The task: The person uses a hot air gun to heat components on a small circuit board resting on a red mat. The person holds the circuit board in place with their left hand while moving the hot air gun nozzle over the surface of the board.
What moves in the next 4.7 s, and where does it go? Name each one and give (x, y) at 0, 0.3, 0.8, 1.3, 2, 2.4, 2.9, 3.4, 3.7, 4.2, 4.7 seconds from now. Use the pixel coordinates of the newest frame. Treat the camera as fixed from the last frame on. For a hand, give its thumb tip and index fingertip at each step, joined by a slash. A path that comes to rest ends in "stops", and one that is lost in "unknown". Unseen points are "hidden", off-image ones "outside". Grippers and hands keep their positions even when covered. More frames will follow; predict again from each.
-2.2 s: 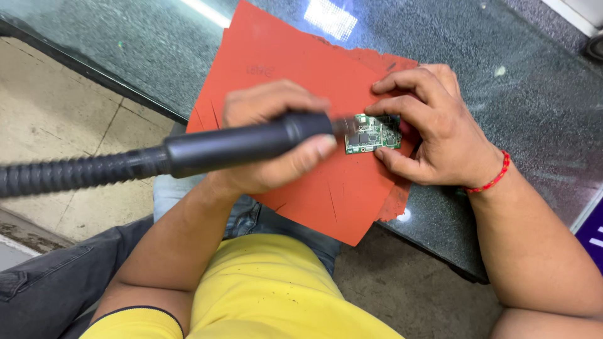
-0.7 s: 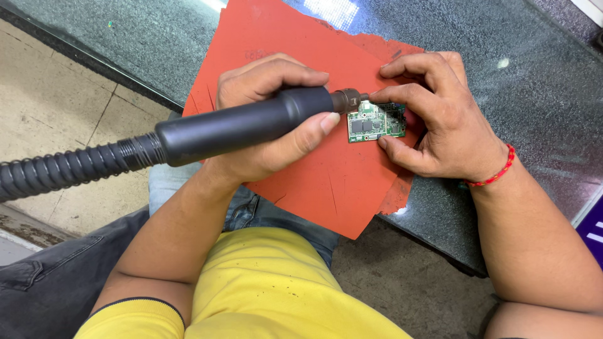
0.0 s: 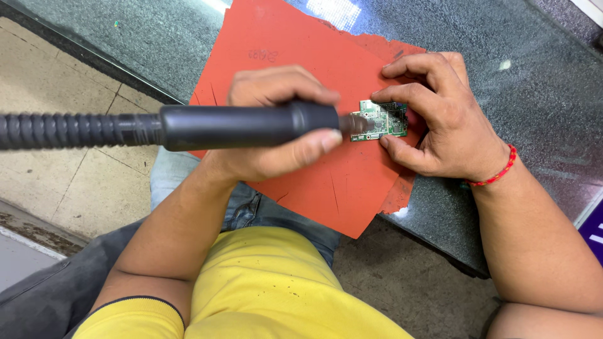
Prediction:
black hot air gun: (253, 127) (260, 131) (254, 121) (253, 131) (269, 146) (270, 146) (259, 138) (268, 137) (266, 133) (269, 137) (269, 144)
left hand: (328, 128)/(321, 97) (333, 134)/(326, 103) (334, 131)/(324, 98) (333, 139)/(323, 106) (342, 164)/(336, 120) (340, 153)/(335, 109) (340, 148)/(339, 108) (344, 148)/(339, 106) (343, 141)/(338, 99) (343, 145)/(339, 104) (341, 158)/(341, 112)

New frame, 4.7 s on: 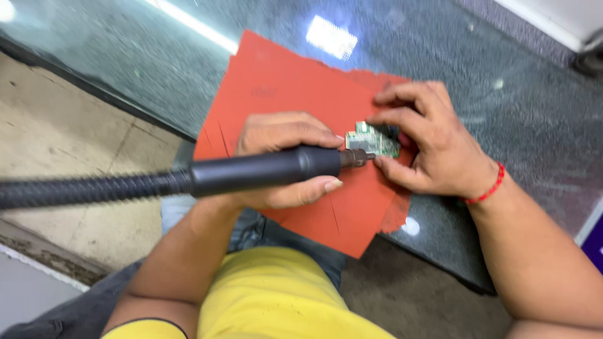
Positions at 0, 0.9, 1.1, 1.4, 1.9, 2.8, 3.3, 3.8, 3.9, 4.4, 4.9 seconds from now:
black hot air gun: (268, 170) (268, 160) (261, 160) (264, 163) (261, 173) (260, 160) (256, 148) (261, 172) (255, 157) stops
left hand: (334, 181)/(333, 139) (336, 164)/(328, 126) (335, 162)/(326, 127) (335, 168)/(328, 128) (331, 176)/(327, 137) (327, 157)/(322, 121) (329, 144)/(315, 113) (331, 181)/(326, 144) (331, 164)/(321, 128) (329, 167)/(319, 131) (330, 158)/(318, 125)

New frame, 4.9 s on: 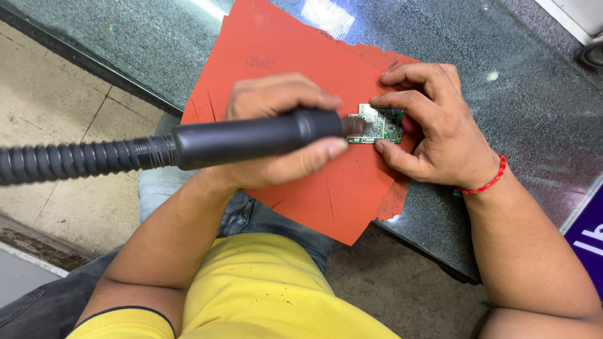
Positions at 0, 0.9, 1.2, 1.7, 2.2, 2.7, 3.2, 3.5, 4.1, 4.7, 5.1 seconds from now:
black hot air gun: (260, 137) (261, 141) (264, 144) (258, 140) (264, 150) (263, 149) (262, 145) (261, 142) (256, 135) (258, 138) (265, 141)
left hand: (338, 140)/(326, 104) (338, 146)/(326, 107) (338, 154)/(331, 112) (338, 152)/(331, 112) (341, 162)/(336, 121) (337, 167)/(336, 122) (339, 151)/(333, 109) (340, 148)/(333, 106) (339, 145)/(329, 102) (337, 146)/(328, 109) (339, 148)/(331, 105)

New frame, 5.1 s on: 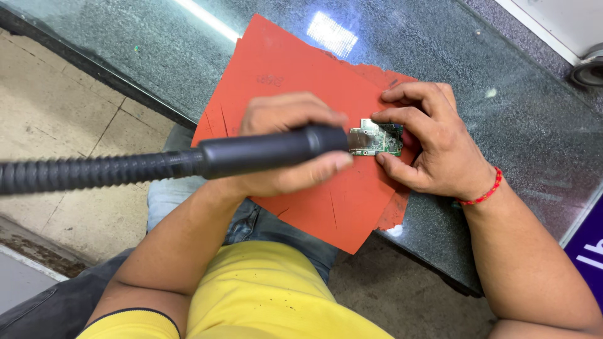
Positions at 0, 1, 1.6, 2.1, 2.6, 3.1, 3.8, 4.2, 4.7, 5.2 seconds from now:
black hot air gun: (275, 151) (271, 155) (268, 145) (270, 158) (276, 169) (269, 155) (264, 142) (265, 140) (258, 133) (257, 133)
left hand: (343, 158)/(337, 119) (341, 174)/(339, 135) (341, 156)/(333, 119) (339, 177)/(339, 137) (341, 182)/(336, 143) (340, 169)/(335, 127) (339, 150)/(330, 112) (336, 144)/(326, 111) (337, 138)/(325, 104) (337, 138)/(323, 106)

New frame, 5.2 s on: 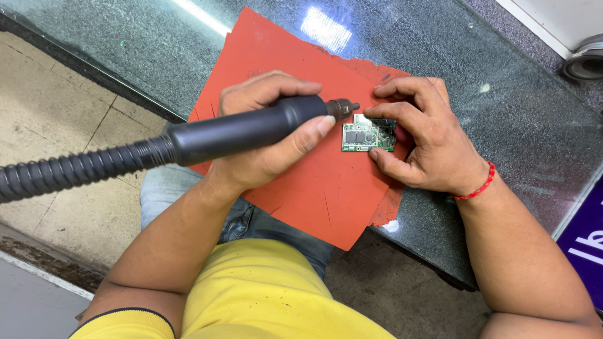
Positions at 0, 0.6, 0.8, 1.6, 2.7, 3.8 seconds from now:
black hot air gun: (251, 129) (254, 130) (250, 130) (261, 147) (259, 145) (253, 134)
left hand: (331, 133)/(317, 101) (330, 129)/(314, 100) (329, 131)/(316, 99) (335, 157)/(328, 118) (332, 148)/(323, 112) (329, 144)/(323, 107)

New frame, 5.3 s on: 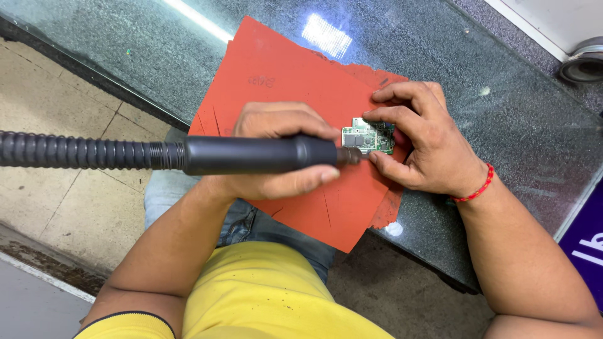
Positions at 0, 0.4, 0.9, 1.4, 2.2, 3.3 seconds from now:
black hot air gun: (262, 154) (259, 148) (263, 152) (266, 162) (261, 153) (250, 146)
left hand: (333, 170)/(330, 133) (331, 157)/(322, 122) (336, 168)/(331, 130) (334, 173)/(328, 137) (330, 157)/(324, 119) (329, 155)/(319, 118)

